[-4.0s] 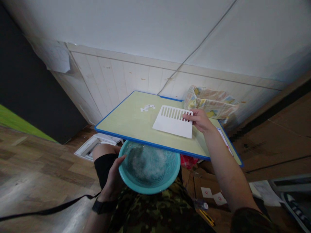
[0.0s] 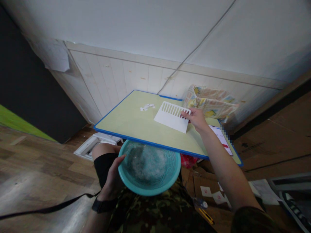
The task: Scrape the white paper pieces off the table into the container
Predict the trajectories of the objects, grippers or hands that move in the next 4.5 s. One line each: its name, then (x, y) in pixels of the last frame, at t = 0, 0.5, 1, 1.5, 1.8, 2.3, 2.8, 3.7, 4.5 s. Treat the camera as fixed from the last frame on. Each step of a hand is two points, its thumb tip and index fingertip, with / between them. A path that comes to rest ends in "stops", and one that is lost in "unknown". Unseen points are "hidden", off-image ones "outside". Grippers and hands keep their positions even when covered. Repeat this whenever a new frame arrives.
white slotted plastic scraper: (173, 116) (171, 118) (178, 116) (177, 118) (174, 120) (170, 123) (169, 130) (170, 125) (173, 116)
right hand: (181, 113)/(183, 115) (179, 115)/(181, 117) (187, 112)/(189, 114) (184, 114)/(186, 116) (182, 116)/(184, 118) (179, 121)/(181, 121) (178, 127)/(178, 126) (179, 121)/(179, 122) (184, 114)/(185, 115)

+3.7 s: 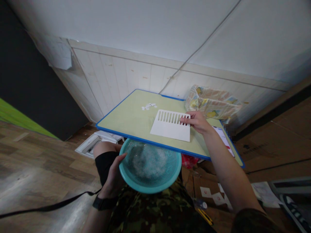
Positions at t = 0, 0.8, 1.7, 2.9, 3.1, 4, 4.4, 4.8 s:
white slotted plastic scraper: (172, 125) (175, 115) (180, 113) (177, 118) (179, 116) (174, 124) (180, 131) (180, 140)
right hand: (181, 121)/(181, 122) (186, 114)/(187, 114) (189, 112)/(191, 112) (187, 115)/(188, 115) (188, 114)/(189, 114) (183, 126)/(182, 126) (191, 135)/(190, 134) (193, 144)/(189, 142)

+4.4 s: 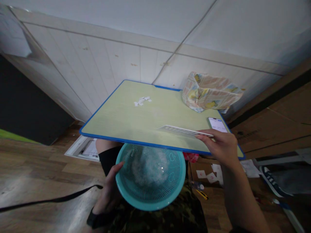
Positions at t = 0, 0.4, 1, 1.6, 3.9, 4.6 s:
white slotted plastic scraper: (184, 132) (185, 143) (184, 145) (170, 138) (177, 133) (173, 146)
right hand: (197, 136)/(195, 135) (199, 147)/(196, 145) (198, 146)/(196, 145) (185, 142)/(180, 140) (190, 137)/(188, 135) (188, 149)/(183, 147)

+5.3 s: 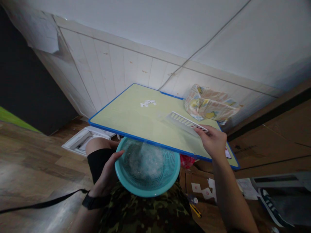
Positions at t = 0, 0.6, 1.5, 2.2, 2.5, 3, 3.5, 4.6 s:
white slotted plastic scraper: (185, 123) (173, 125) (169, 141) (171, 112) (172, 115) (180, 124) (181, 127) (178, 127)
right hand: (196, 129)/(195, 127) (183, 129)/(182, 128) (182, 143)/(179, 142) (179, 113)/(178, 112) (181, 117)/(181, 116) (191, 127)/(190, 125) (192, 130)/(191, 129) (190, 129)/(189, 128)

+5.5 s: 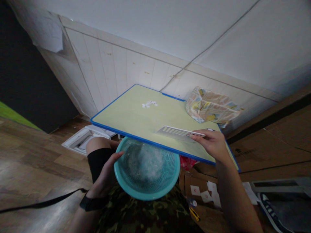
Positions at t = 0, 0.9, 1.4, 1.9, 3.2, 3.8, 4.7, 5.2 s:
white slotted plastic scraper: (180, 133) (178, 141) (176, 131) (179, 130) (179, 127) (183, 122) (181, 128) (178, 130)
right hand: (192, 137)/(191, 135) (193, 142)/(191, 141) (188, 135)/(186, 134) (191, 134)/(190, 132) (191, 132)/(189, 130) (194, 125)/(193, 123) (192, 131)/(191, 130) (189, 133)/(188, 132)

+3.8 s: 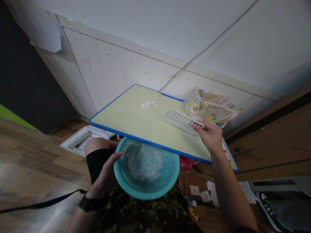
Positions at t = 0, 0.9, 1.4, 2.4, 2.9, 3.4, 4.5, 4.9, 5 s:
white slotted plastic scraper: (182, 122) (180, 127) (177, 130) (174, 131) (176, 140) (176, 141) (177, 143) (179, 138) (180, 127)
right hand: (193, 125)/(192, 123) (191, 131)/(190, 129) (188, 133)/(187, 131) (184, 135)/(183, 133) (188, 143)/(187, 142) (190, 145)/(188, 143) (189, 147)/(187, 146) (192, 142)/(191, 140) (192, 131)/(191, 129)

